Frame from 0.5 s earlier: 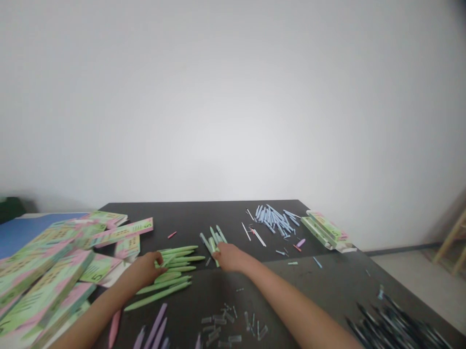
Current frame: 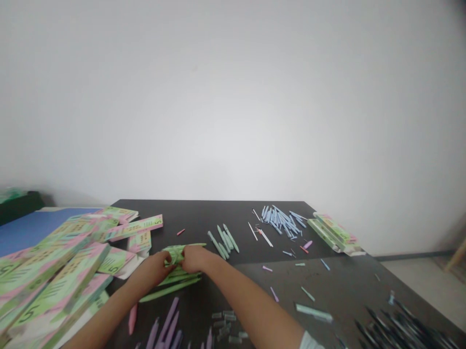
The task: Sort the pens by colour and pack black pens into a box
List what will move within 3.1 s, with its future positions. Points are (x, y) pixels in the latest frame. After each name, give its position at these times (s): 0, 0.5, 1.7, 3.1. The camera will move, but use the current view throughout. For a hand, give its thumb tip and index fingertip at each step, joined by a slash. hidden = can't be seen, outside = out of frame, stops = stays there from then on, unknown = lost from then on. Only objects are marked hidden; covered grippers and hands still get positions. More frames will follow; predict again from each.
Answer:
light green pen barrel: (170, 262) (174, 273) stops
left hand: (172, 264)/(170, 263) (168, 260)/(168, 262) (187, 298)/(193, 291) (214, 286)/(224, 279)

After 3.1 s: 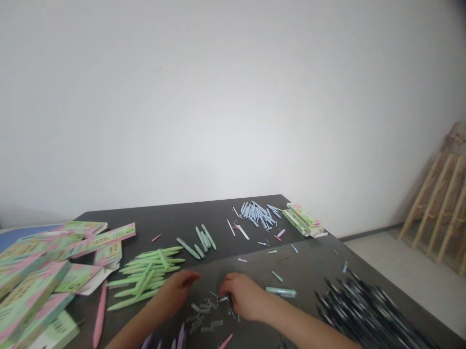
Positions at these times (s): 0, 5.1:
right hand: (232, 302)/(220, 303) (241, 224)/(237, 220)

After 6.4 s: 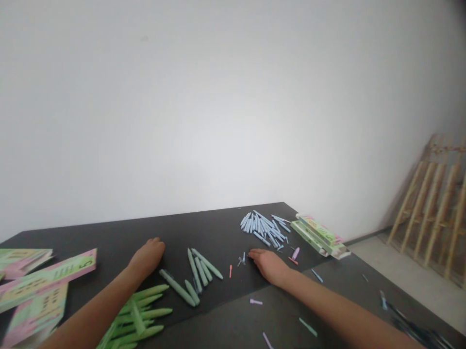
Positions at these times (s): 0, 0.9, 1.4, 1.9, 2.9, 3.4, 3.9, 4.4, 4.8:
small coral pink pen part: (230, 270) (230, 270) (230, 270) (230, 270) (235, 328) outside outside (231, 338) (224, 314)
left hand: (163, 253)/(160, 254) (225, 304)/(223, 307) outside (223, 335)/(229, 348) (243, 275)/(240, 269) outside outside unknown
right hand: (257, 261)/(246, 261) (263, 309)/(258, 310) outside (247, 288)/(240, 288) (243, 261)/(238, 258) (244, 263)/(239, 264) (247, 281)/(241, 283) (243, 277)/(236, 271) (239, 270)/(233, 271)

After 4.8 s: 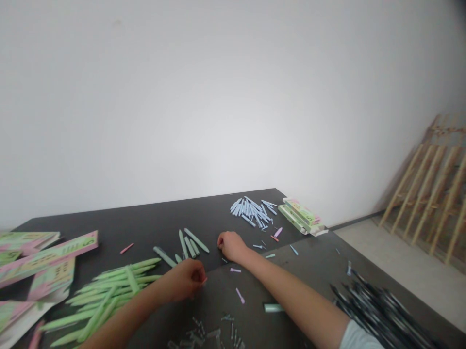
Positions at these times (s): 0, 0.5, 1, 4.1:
small coral pink pen part: (204, 280) (209, 299) (211, 300) hidden
small clear pen cap: (220, 246) (221, 311) (221, 311) hidden
left hand: (199, 290)/(203, 288) (201, 306)/(206, 306) (203, 312)/(208, 312) (210, 287)/(207, 282)
right hand: (222, 247)/(217, 248) (223, 269)/(219, 270) (224, 270)/(220, 273) (255, 243)/(252, 243)

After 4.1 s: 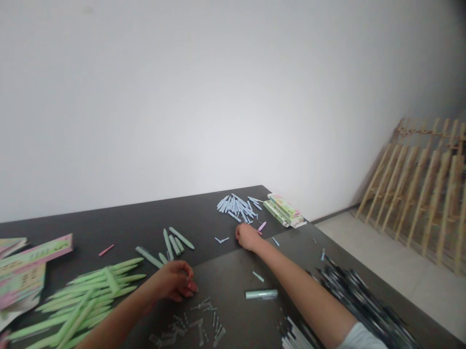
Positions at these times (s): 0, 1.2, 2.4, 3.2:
right hand: (239, 238)/(237, 238) (242, 222)/(238, 222) (249, 240)/(245, 240) (215, 295)/(210, 286)

